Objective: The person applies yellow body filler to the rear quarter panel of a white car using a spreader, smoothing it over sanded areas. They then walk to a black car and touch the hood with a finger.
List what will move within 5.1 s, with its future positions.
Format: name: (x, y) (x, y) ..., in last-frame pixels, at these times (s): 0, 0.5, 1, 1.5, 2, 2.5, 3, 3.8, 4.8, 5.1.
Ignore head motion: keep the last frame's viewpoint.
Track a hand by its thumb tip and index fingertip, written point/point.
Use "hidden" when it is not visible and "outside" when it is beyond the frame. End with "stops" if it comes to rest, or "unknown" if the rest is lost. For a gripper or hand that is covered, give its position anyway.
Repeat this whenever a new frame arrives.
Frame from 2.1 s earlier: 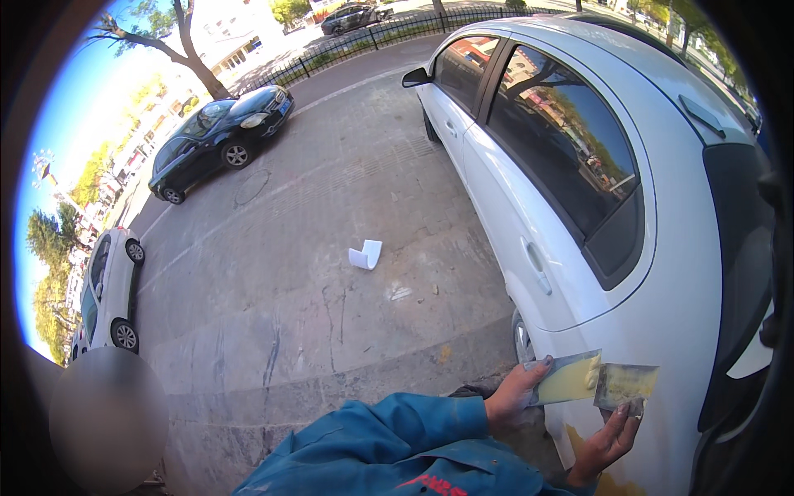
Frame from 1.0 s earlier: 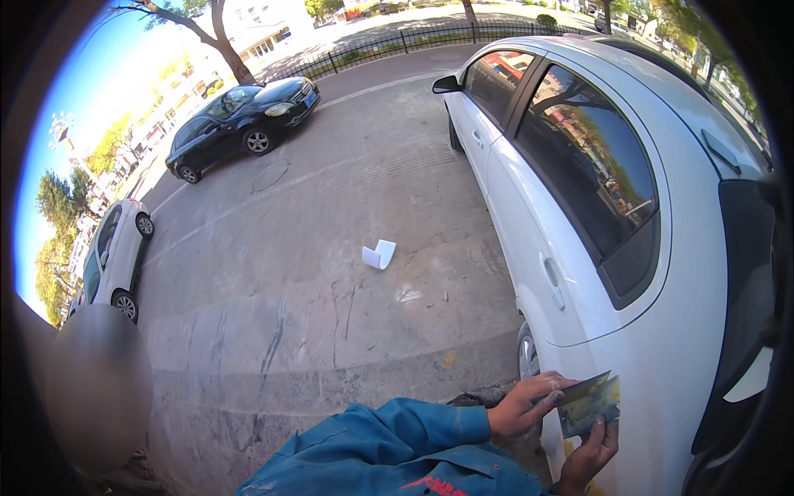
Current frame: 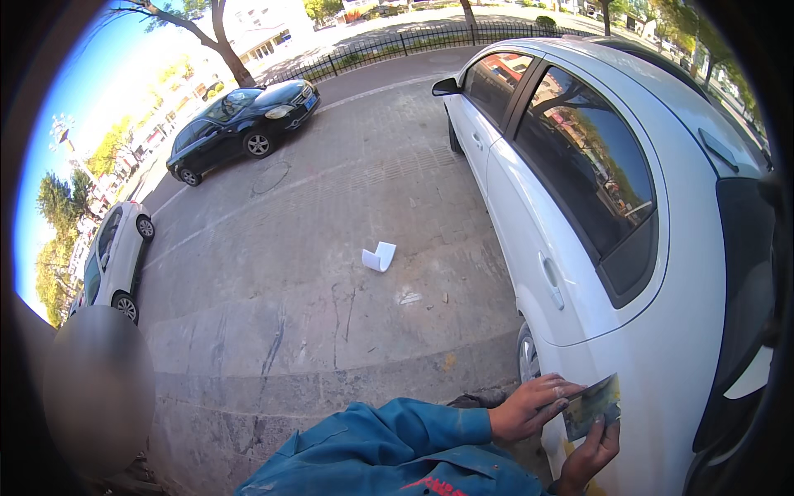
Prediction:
long metal filler spreader: (583, 391) (585, 386) (585, 368) (567, 398) (575, 396) (596, 485) (605, 483) (683, 457) (682, 459) (681, 463)
short metal filler spreader: (592, 408) (584, 410) (564, 418) (612, 406) (596, 443) (579, 492) outside (561, 481) outside outside
left hand: (562, 403)/(583, 386) (566, 398)/(585, 380) (571, 379)/(588, 358) (547, 381)/(568, 389) (552, 391)/(563, 387) (587, 481)/(606, 472) (595, 479)/(604, 480) (688, 450)/(688, 450) (684, 455)/(686, 450) (684, 459)/(684, 455)
right hand: (602, 419)/(597, 410) (588, 424)/(590, 412) (564, 424)/(562, 408) (611, 426)/(613, 412) (595, 459)/(596, 451) (583, 492)/(584, 482) outside (560, 488)/(562, 487) outside outside

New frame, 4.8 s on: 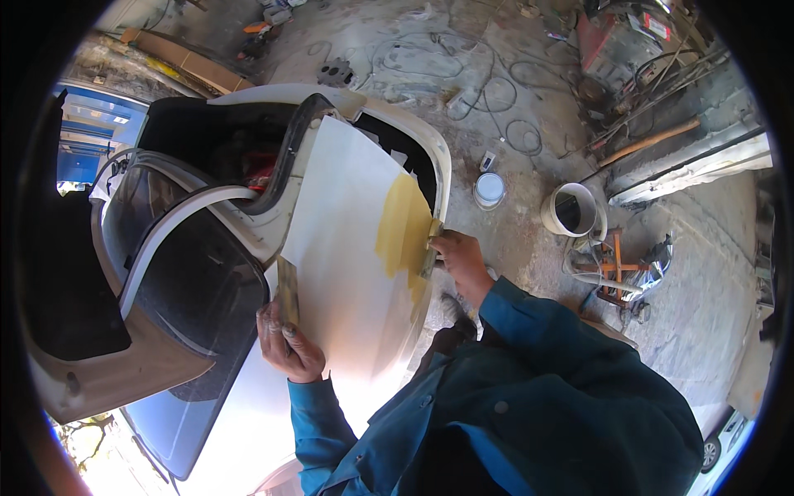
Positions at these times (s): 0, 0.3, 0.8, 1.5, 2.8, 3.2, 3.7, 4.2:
long metal filler spreader: (288, 295) (291, 293) (294, 291) (307, 353) (437, 387) (433, 380) (431, 410) (433, 386)
short metal filler spreader: (432, 248) (426, 236) (415, 212) (459, 226) (421, 136) (408, 359) (441, 309) (449, 178)
left hand: (284, 325)/(278, 294) (286, 322)/(282, 292) (289, 320)/(285, 290) (304, 381)/(303, 355) (438, 415)/(433, 389) (435, 404)/(423, 381) (434, 433)/(422, 408) (431, 414)/(421, 394)
right hand: (432, 239)/(428, 240) (421, 227)/(420, 224) (409, 209)/(412, 205) (456, 217)/(455, 212) (430, 128)/(416, 128) (423, 346)/(403, 349) (453, 294)/(434, 296) (454, 171)/(450, 167)

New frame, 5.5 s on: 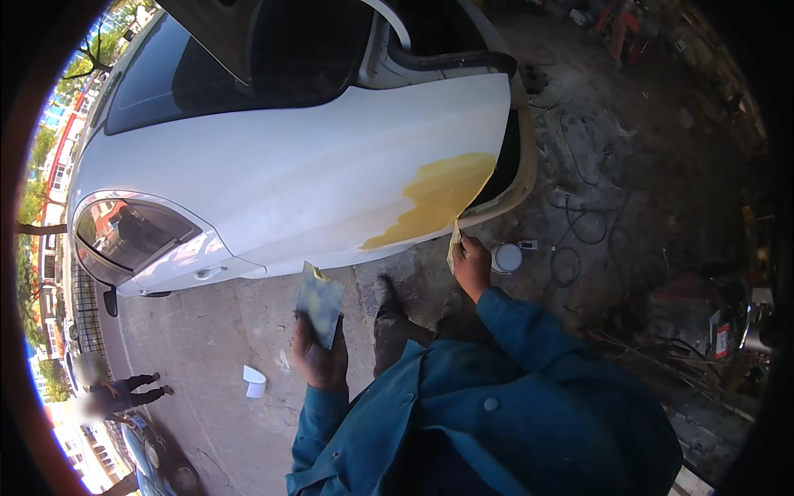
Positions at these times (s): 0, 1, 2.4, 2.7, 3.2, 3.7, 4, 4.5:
long metal filler spreader: (319, 305) (354, 287) (370, 295) (371, 295) (374, 295) (375, 296) (376, 299) (378, 302)
short metal filler spreader: (454, 247) (421, 282) (436, 243) (434, 236) (445, 229) (459, 250) (462, 241) (458, 238)
left hand: (293, 318)/(304, 298) (336, 304)/(349, 292) (366, 309)/(368, 294) (366, 309)/(368, 295) (371, 306)/(373, 292) (369, 311)/(372, 296) (369, 313)/(373, 298) (372, 316)/(375, 303)
right hand: (455, 245)/(457, 232) (436, 275)/(427, 265) (449, 243)/(448, 240) (443, 236)/(444, 231) (457, 230)/(456, 224) (469, 242)/(464, 246) (469, 234)/(469, 231) (462, 237)/(461, 222)

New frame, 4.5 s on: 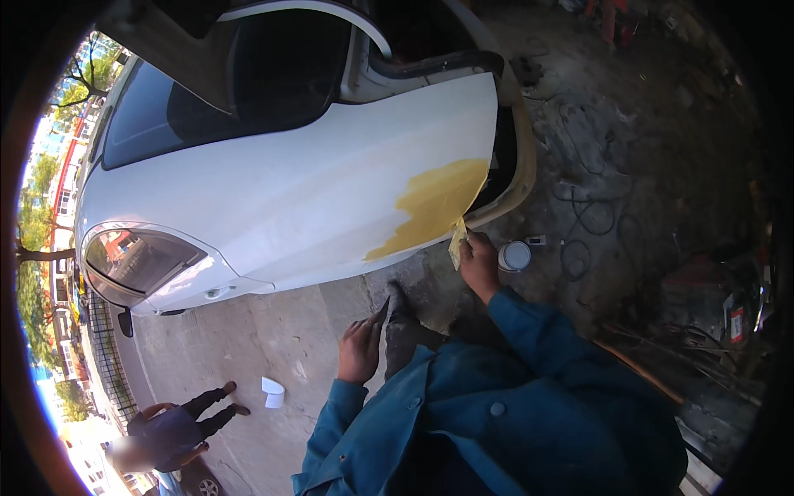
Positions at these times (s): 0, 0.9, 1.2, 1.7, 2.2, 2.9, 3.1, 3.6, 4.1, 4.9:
long metal filler spreader: (381, 314) (379, 318) (381, 317) (382, 315) (383, 313) (372, 287) (374, 265) (344, 250) (338, 247) (343, 227)
short metal filler spreader: (458, 243) (453, 248) (454, 247) (462, 235) (482, 205) (494, 191) (485, 185) (464, 189) (470, 181) (371, 244)
left hand: (376, 328)/(379, 315) (374, 331)/(376, 318) (376, 330)/(377, 317) (378, 328)/(379, 315) (380, 326)/(382, 312) (362, 297)/(367, 283) (359, 276)/(368, 262) (327, 254)/(340, 243) (320, 250)/(335, 241) (320, 209)/(344, 207)
right hand: (462, 242)/(461, 227) (457, 236)/(461, 241) (458, 234)/(462, 238) (469, 222)/(470, 223) (490, 191)/(492, 190) (497, 212)/(500, 188) (485, 203)/(494, 178) (454, 208)/(469, 183) (461, 199)/(479, 176) (372, 261)/(383, 234)

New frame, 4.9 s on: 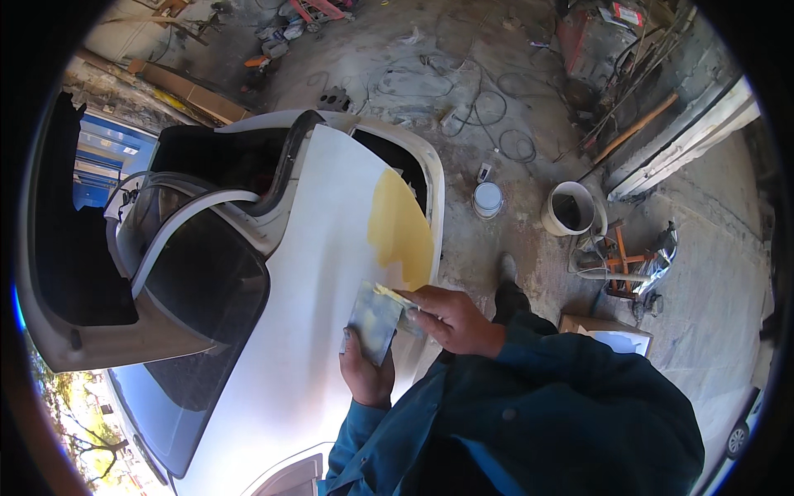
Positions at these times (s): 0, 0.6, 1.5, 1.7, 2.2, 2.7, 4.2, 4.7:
long metal filler spreader: (372, 322) (354, 329) (356, 329) (359, 332) (373, 336) (425, 375) (448, 483) outside
short metal filler spreader: (399, 305) (435, 261) (408, 211) (409, 207) (392, 313) (401, 204) (409, 481) outside
left hand: (344, 331)/(356, 312) (323, 341)/(338, 321) (329, 341)/(341, 321) (332, 344)/(344, 322) (344, 354)/(355, 330) (407, 403)/(408, 376) outside/(439, 482) outside
right hand: (414, 313)/(397, 290) (440, 250)/(437, 254) (412, 193)/(414, 203) (420, 193)/(421, 197) (426, 307)/(405, 295) (417, 216)/(399, 203) (418, 474)/(394, 472) outside

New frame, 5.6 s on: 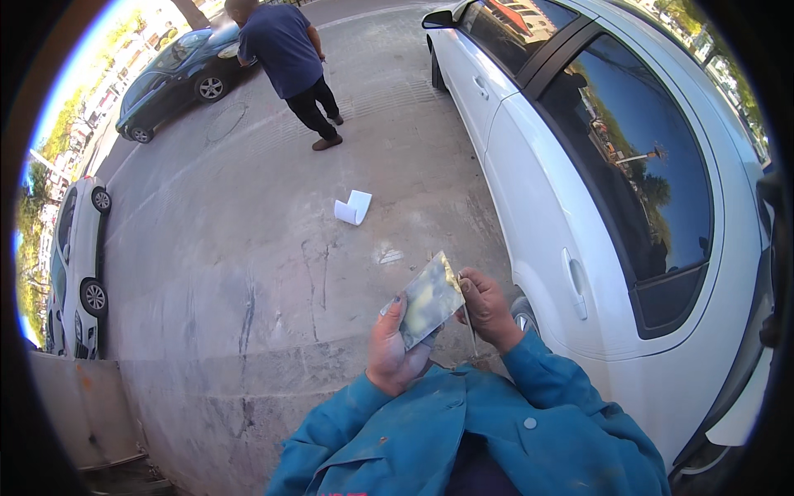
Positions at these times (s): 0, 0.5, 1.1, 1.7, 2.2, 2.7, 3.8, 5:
long metal filler spreader: (428, 300) (333, 208) (319, 138) (318, 85) (299, 62) (294, 41) (277, 21) (271, 15)
short metal filler spreader: (468, 320) (363, 203) (338, 107) (333, 58) (316, 45) (308, 32) (283, 19) (283, 5)
left hand: (391, 295)/(416, 288) (308, 208)/(329, 203) (301, 142)/(313, 140) (306, 86)/(316, 85) (292, 63)/(297, 64) (287, 42)/(293, 43) (277, 20)/(275, 22) (268, 15)/(271, 16)
right hand: (458, 276)/(450, 282) (362, 197)/(360, 188) (342, 107)/(337, 104) (341, 59)/(337, 56) (322, 46)/(318, 46) (313, 31)/(310, 32) (285, 17)/(283, 19) (286, 3)/(284, 5)

